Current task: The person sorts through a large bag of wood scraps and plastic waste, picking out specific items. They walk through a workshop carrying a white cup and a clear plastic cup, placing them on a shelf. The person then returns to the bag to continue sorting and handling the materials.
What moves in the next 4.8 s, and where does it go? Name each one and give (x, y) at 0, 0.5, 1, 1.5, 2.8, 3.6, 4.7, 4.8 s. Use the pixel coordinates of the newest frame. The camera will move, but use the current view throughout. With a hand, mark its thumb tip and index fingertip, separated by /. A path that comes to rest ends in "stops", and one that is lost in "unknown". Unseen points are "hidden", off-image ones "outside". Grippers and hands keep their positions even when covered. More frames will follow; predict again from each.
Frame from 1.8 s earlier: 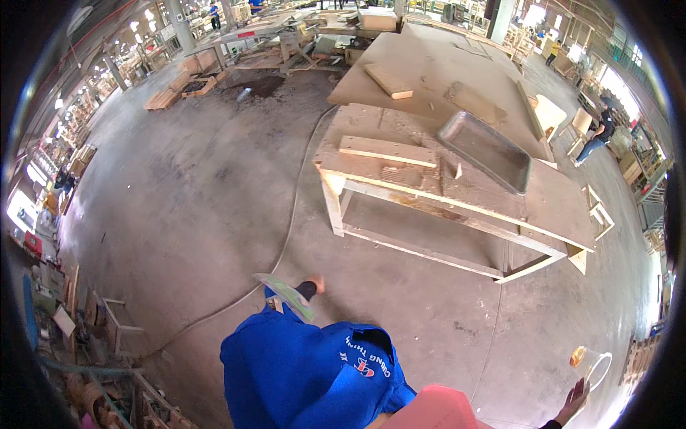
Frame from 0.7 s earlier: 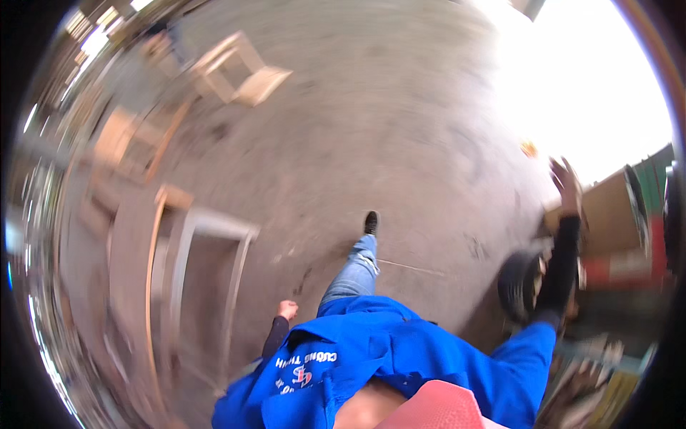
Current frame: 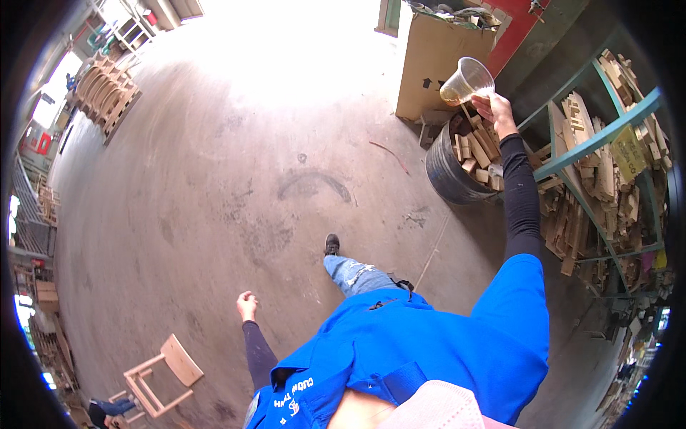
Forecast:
clear plastic cup with amber residue: (467, 83) (450, 32) (479, 13) (475, 19) (463, 34) hidden hidden hidden
left hand: (252, 292)/(250, 287) (264, 227)/(266, 228) (270, 70)/(272, 70) (307, 45)/(308, 48) (372, 53)/(370, 56) (471, 209)/(473, 211) (516, 379)/(516, 373) (522, 400)/(522, 395)
right hand: (489, 90)/(479, 91) (461, 24)/(460, 27) outside/(481, 2) (465, 7)/(469, 10) (397, 96)/(400, 106) (338, 240)/(332, 238) outside outside

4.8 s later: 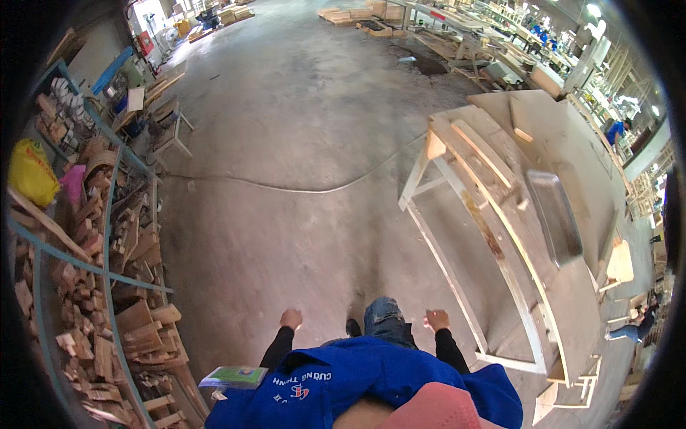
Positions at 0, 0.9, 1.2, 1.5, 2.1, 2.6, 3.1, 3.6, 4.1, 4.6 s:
left hand: (302, 310)/(299, 313) (296, 151)/(296, 153) (295, 86)/(297, 87) (298, 68)/(299, 68) (293, 50)/(292, 52) (304, 6)/(309, 7) outside outside outside outside
right hand: (426, 312)/(423, 319) (373, 108)/(372, 106) (360, 110)/(363, 116) (349, 77)/(348, 87) outside outside/(303, 0) outside/(294, 2) outside outside outside

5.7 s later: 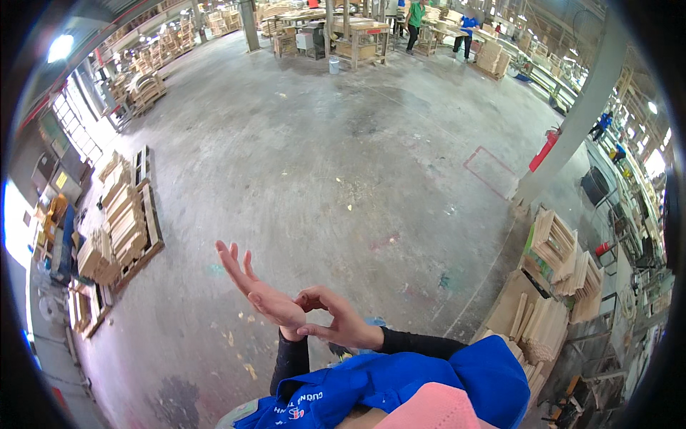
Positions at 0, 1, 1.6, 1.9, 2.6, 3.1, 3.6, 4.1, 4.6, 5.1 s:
left hand: (252, 298)/(221, 252) (265, 61)/(264, 58) (279, 41)/(279, 39) (288, 33)/(287, 31) (278, 32)/(278, 33) (270, 27)/(270, 28) (259, 29)/(259, 28) (255, 27)/(256, 26) (244, 28)/(245, 27) (239, 27)/(240, 26)
right hand: (302, 333)/(299, 301) (272, 86)/(275, 83) (279, 60)/(283, 59) (288, 48)/(290, 49) (278, 37)/(280, 39) (271, 32)/(271, 33) (260, 32)/(259, 34) (253, 30)/(253, 32) (244, 29)/(244, 31) (237, 28)/(238, 30)

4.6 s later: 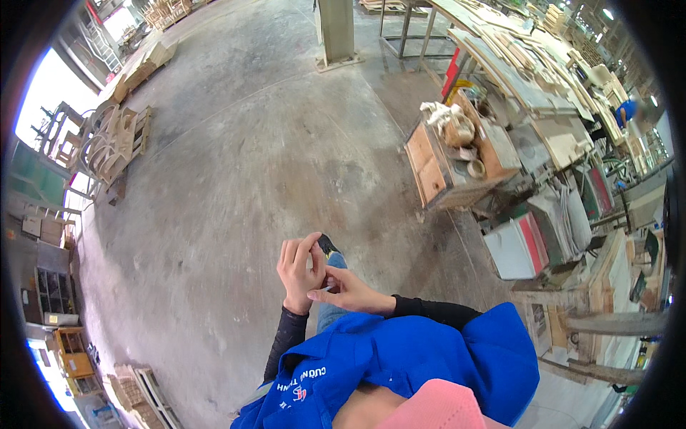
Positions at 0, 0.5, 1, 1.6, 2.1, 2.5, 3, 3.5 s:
left hand: (312, 245)/(316, 236) (281, 75)/(284, 66) (264, 21)/(266, 17) outside outside outside outside outside
right hand: (313, 297)/(310, 283) (265, 93)/(270, 99) (256, 27)/(262, 33) outside/(251, 3) outside outside outside outside

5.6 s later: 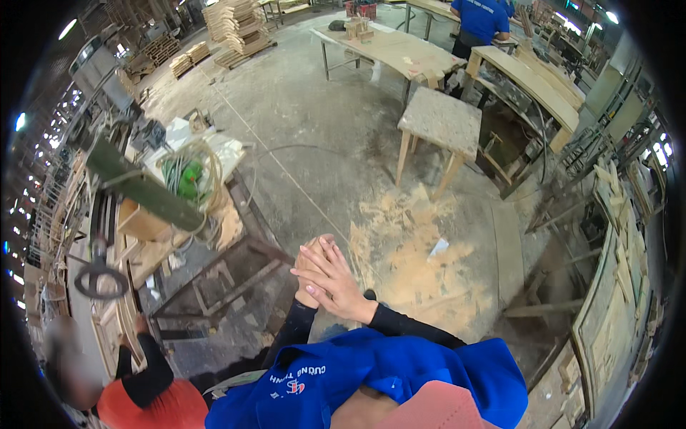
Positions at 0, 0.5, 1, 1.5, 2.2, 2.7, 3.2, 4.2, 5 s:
dark gray rag: (337, 26) (337, 26) (337, 26) (337, 26) (337, 26) (340, 25) (344, 36) (347, 33) (353, 35)
left hand: (332, 256)/(333, 249) (325, 133)/(330, 131) (306, 72)/(309, 71) (304, 40)/(305, 41) (313, 20)/(314, 21) (337, 21)/(342, 17) (343, 29)/(347, 29) (353, 25)/(353, 26) (366, 26)/(365, 28)
right hand: (310, 289)/(299, 272) (337, 147)/(338, 143) (363, 139)/(367, 144) (339, 68)/(341, 70) (352, 27)/(354, 26) (353, 21)/(361, 19) stops

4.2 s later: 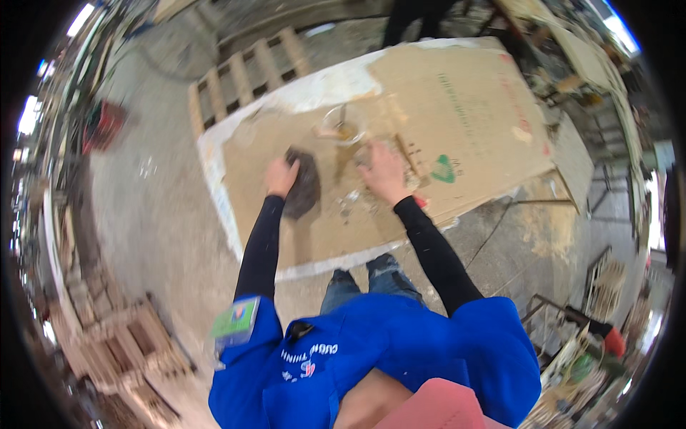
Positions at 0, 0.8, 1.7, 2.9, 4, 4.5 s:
dark gray rag: (301, 183) (324, 170) (216, 292) (111, 243) (97, 98) (108, 54)
plastic glue cup with sticks: (343, 125) (346, 126) (174, 271) (84, 225) (87, 80) (102, 40)
glue-stained wooden block holder: (375, 161) (375, 160) (345, 185) (133, 150) (128, 47) (136, 18)
left hand: (300, 159)/(291, 160) (331, 124)/(327, 130) (179, 277)/(182, 281) (90, 235)/(91, 236) (88, 89)/(88, 90) (102, 46)/(103, 47)
right hand: (364, 167)/(372, 144) (364, 165)/(373, 138) (339, 180)/(344, 154) (121, 143)/(121, 129) (124, 41)/(126, 33) (133, 12)/(136, 6)

